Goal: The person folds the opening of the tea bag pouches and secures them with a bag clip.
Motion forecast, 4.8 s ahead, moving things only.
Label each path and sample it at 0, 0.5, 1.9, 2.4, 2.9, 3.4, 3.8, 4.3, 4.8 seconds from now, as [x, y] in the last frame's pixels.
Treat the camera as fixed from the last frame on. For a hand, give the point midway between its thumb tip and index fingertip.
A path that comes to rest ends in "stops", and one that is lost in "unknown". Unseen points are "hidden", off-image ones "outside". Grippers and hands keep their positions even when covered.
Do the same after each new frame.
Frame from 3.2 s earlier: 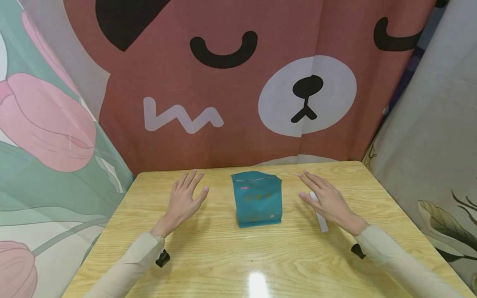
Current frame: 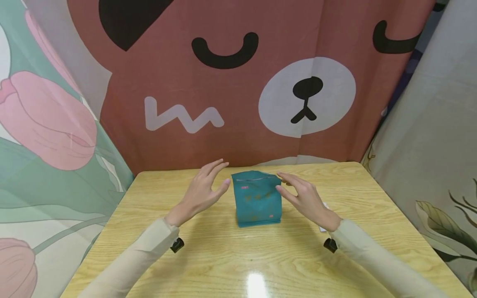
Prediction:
left hand: [231, 173] [237, 172] [261, 173] [261, 172] [268, 176] stops

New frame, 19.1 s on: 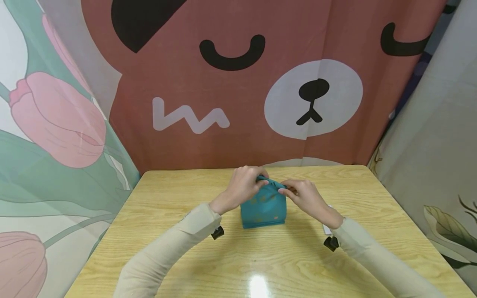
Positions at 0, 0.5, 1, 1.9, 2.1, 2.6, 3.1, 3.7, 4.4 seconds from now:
white bag clip: [324, 219] [324, 219] [324, 219] [324, 219] [324, 219] [324, 219] [324, 219] [315, 212] [314, 213]
right hand: [281, 191] [289, 192] [297, 194] [315, 201] [318, 202] [322, 207] [326, 210] stops

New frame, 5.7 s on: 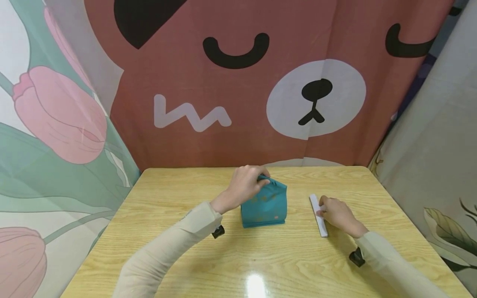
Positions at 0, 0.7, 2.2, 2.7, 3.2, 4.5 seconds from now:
white bag clip: [319, 214] [317, 212] [311, 207] [309, 205] [307, 204] [303, 199]
right hand: [321, 211] [317, 207] [313, 202] [312, 201] [310, 199] [308, 195]

